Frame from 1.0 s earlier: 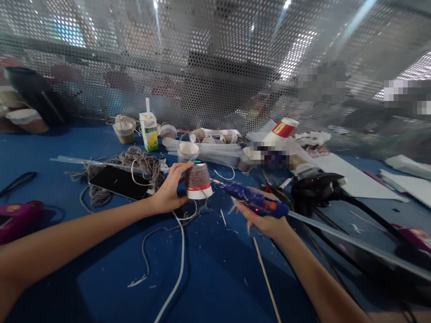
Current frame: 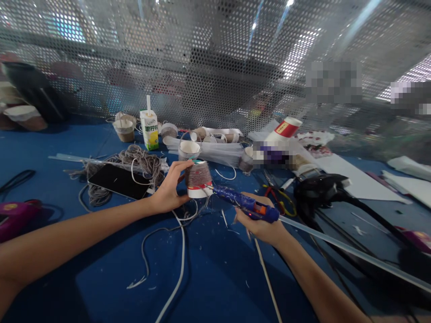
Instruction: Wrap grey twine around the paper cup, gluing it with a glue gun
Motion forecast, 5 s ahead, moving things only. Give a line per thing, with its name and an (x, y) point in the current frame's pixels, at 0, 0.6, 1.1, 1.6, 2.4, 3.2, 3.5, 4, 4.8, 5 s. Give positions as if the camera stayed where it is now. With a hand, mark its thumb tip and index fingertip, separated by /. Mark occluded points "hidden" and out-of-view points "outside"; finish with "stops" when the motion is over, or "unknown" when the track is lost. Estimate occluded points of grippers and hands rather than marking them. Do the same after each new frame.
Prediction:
twine-wrapped paper cup: (199, 180) (199, 180) (198, 178) (198, 177) (202, 183) (201, 184) (200, 185) (205, 194) (198, 175) (197, 175)
blue glue gun: (249, 205) (251, 199) (235, 197) stops
left hand: (192, 193)/(195, 165) (192, 193)/(192, 163) (192, 192)/(194, 160) (194, 195)/(193, 161) (194, 201)/(196, 166) (195, 202)/(194, 169) (196, 207)/(191, 170) (198, 217)/(200, 168) (193, 193)/(181, 159) (194, 193)/(182, 160)
right hand: (233, 207)/(241, 217) (239, 201)/(250, 209) (244, 199)/(246, 186) (233, 210)/(228, 209) (244, 198)/(238, 211) (248, 199)/(238, 212) (253, 183)/(247, 190) (215, 206)/(223, 177) (242, 205)/(240, 190) (238, 202)/(240, 195)

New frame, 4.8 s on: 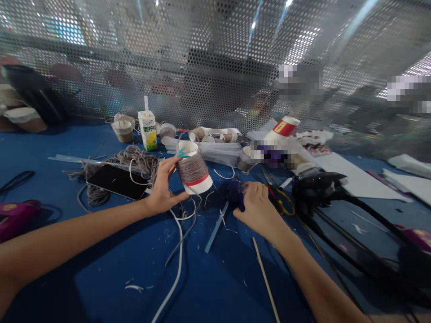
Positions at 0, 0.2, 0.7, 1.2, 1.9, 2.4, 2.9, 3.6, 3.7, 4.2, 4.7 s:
twine-wrapped paper cup: (195, 174) (195, 174) (194, 176) (195, 180) (196, 177) (197, 176) (192, 177) (194, 179) (194, 179) (197, 183) (199, 181)
blue glue gun: (235, 195) (234, 194) (257, 181) (231, 205) (243, 203) (251, 197) (237, 195) (227, 189) stops
left hand: (191, 192)/(179, 159) (192, 192)/(180, 159) (190, 189)/(190, 160) (193, 194)/(194, 164) (192, 191)/(191, 162) (191, 190)/(188, 159) (188, 189)/(192, 160) (190, 193)/(193, 163) (190, 194)/(193, 164) (192, 197)/(198, 167) (193, 197)/(194, 162)
right hand: (241, 204)/(239, 189) (237, 201)/(239, 195) (246, 187)/(237, 191) (219, 211)/(227, 216) (229, 209)/(232, 214) (238, 205)/(238, 208) (234, 202)/(243, 186) (230, 201)/(221, 207) (238, 189)/(230, 201) (220, 211)/(213, 218) (248, 185)/(236, 200)

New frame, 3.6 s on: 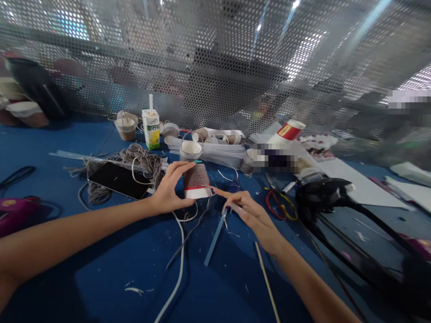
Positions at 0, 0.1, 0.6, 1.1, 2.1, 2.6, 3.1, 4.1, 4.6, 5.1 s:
twine-wrapped paper cup: (197, 180) (197, 181) (200, 185) (202, 183) (204, 187) (198, 175) (198, 177) (202, 179) stops
blue glue gun: (233, 191) (233, 191) (233, 191) (233, 191) (233, 191) (233, 191) (237, 198) (244, 207) (251, 206) (258, 202)
left hand: (192, 194)/(197, 165) (192, 196)/(197, 165) (194, 199)/(201, 169) (195, 198)/(197, 164) (200, 208)/(202, 169) (196, 194)/(189, 159) (194, 195)/(190, 161) (193, 195)/(196, 164) stops
right hand: (235, 205)/(225, 210) (243, 193)/(234, 205) (225, 215)/(216, 222) (252, 189)/(240, 204) (215, 212)/(223, 188) (245, 204)/(247, 193) (241, 205)/(241, 200) (231, 210)/(237, 220) (236, 209)/(243, 217) (241, 206)/(246, 216)

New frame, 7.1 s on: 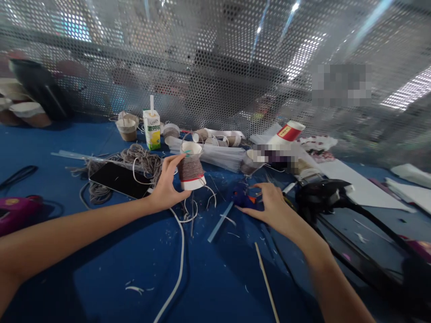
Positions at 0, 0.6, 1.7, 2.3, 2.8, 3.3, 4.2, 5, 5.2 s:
twine-wrapped paper cup: (191, 172) (195, 176) (197, 177) (199, 178) (204, 183) (208, 183) (196, 182) (201, 184) (201, 184)
left hand: (188, 186)/(187, 153) (192, 193)/(191, 160) (193, 194)/(190, 162) (195, 198)/(190, 165) (196, 198)/(194, 165) (204, 203)/(196, 169) (189, 193)/(189, 166) (192, 203)/(193, 170) (192, 203)/(195, 170)
right hand: (238, 203)/(248, 187) (228, 212)/(221, 203) (247, 207)/(240, 220) (250, 189)/(242, 204) (222, 205)/(222, 204) (218, 206)/(210, 206) (297, 194)/(308, 186) (246, 216)/(247, 217) (255, 214)/(257, 209)

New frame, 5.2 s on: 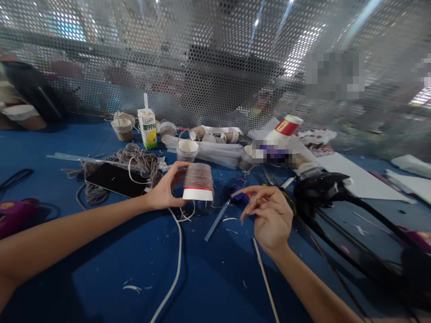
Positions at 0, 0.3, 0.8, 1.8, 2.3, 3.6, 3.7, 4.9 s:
twine-wrapped paper cup: (199, 181) (200, 184) (199, 184) (204, 195) (203, 191) (193, 174) (192, 173) (197, 180)
blue glue gun: (240, 195) (240, 195) (240, 195) (240, 195) (240, 195) (239, 192) (242, 192) (245, 206)
left hand: (189, 201)/(191, 168) (189, 202)/(193, 169) (189, 201)/(193, 169) (195, 217)/(202, 171) (194, 207)/(202, 171) (195, 193)/(184, 159) (195, 192)/(183, 159) (196, 193)/(191, 163)
right hand: (253, 210)/(254, 205) (228, 233)/(218, 228) (245, 218)/(244, 224) (211, 214)/(226, 175) (216, 218)/(229, 189) (250, 202)/(249, 196) (252, 200)/(251, 194) (232, 210)/(244, 219)

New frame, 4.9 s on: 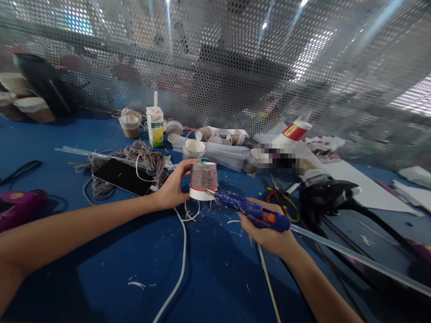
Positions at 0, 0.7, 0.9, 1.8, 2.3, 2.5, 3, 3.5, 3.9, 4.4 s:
twine-wrapped paper cup: (203, 181) (203, 180) (202, 180) (204, 178) (203, 178) (204, 179) (205, 182) (203, 185) (207, 195) (203, 179)
blue glue gun: (254, 210) (264, 205) (262, 202) (246, 200) stops
left hand: (202, 194)/(199, 164) (202, 195)/(197, 164) (202, 196)/(196, 163) (198, 196)/(195, 165) (198, 199)/(195, 165) (199, 198)/(195, 164) (199, 199)/(198, 167) (202, 208)/(201, 167) (202, 218)/(205, 164) (201, 197)/(197, 164)
right hand: (238, 213)/(251, 223) (248, 208)/(261, 217) (249, 205)/(260, 212) (226, 222)/(225, 221) (255, 192)/(248, 208) (265, 188)/(257, 201) (253, 203)/(242, 218) (223, 218)/(242, 177) (217, 208)/(233, 180) (241, 209)/(244, 182)

